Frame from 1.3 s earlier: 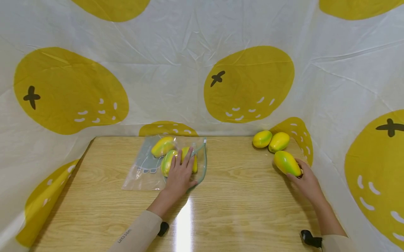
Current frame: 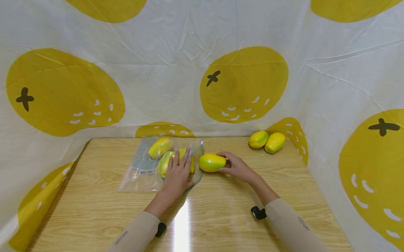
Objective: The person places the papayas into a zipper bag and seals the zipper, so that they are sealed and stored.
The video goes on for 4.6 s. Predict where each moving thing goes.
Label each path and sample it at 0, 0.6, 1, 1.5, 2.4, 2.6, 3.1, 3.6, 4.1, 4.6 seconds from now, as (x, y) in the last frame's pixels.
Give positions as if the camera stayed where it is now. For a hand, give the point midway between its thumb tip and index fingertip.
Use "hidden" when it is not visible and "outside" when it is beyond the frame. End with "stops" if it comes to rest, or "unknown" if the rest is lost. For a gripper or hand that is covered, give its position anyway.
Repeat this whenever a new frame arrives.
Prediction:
yellow-green papaya: (212, 163) (199, 163) (197, 163) (197, 165) (190, 164) stops
right hand: (222, 162) (209, 162) (206, 162) (201, 164) (222, 156) (241, 149) (280, 133) (286, 138) (284, 141) (287, 145)

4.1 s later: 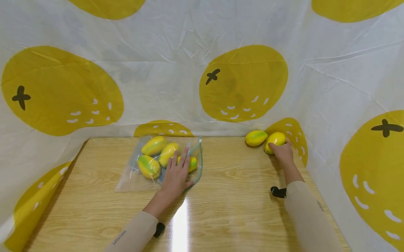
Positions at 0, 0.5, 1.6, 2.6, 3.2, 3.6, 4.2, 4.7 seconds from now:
yellow-green papaya: (275, 143) (278, 144) (222, 162) (205, 161) (195, 161) (192, 160) (189, 160) (187, 161)
right hand: (284, 141) (286, 145) (230, 162) (214, 160) (203, 159) (204, 159) (200, 160) (221, 154)

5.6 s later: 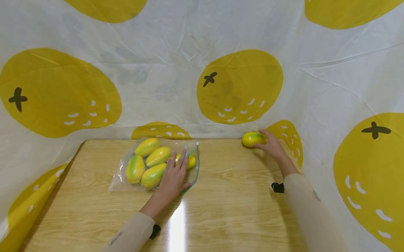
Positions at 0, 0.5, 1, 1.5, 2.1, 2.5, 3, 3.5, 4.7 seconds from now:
yellow-green papaya: (254, 139) (253, 139) (252, 141) (248, 147) (225, 162) (209, 165) (203, 163) (196, 165) (188, 166)
right hand: (261, 137) (262, 141) (259, 142) (255, 148) (232, 163) (217, 165) (209, 164) (201, 163) (197, 164)

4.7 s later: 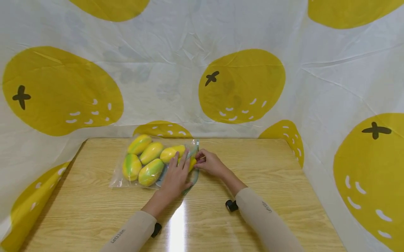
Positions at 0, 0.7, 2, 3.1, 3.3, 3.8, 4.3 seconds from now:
yellow-green papaya: (190, 165) (190, 165) (190, 165) (183, 168) stops
yellow-green papaya: (140, 145) (140, 145) (140, 145) (146, 141) (148, 141) (151, 140) (153, 139)
yellow-green papaya: (151, 153) (151, 153) (151, 153) (156, 150) (158, 149) (161, 148) (163, 146)
left hand: (195, 171) (195, 172) (199, 170) (197, 137) (197, 138) (199, 139) (197, 136)
right hand: (198, 163) (212, 158) (202, 142) stops

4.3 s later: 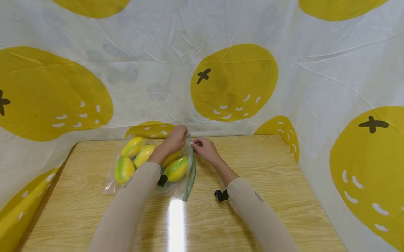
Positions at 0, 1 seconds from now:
yellow-green papaya: (133, 147) (131, 157)
left hand: (191, 135) (185, 125)
right hand: (195, 145) (204, 168)

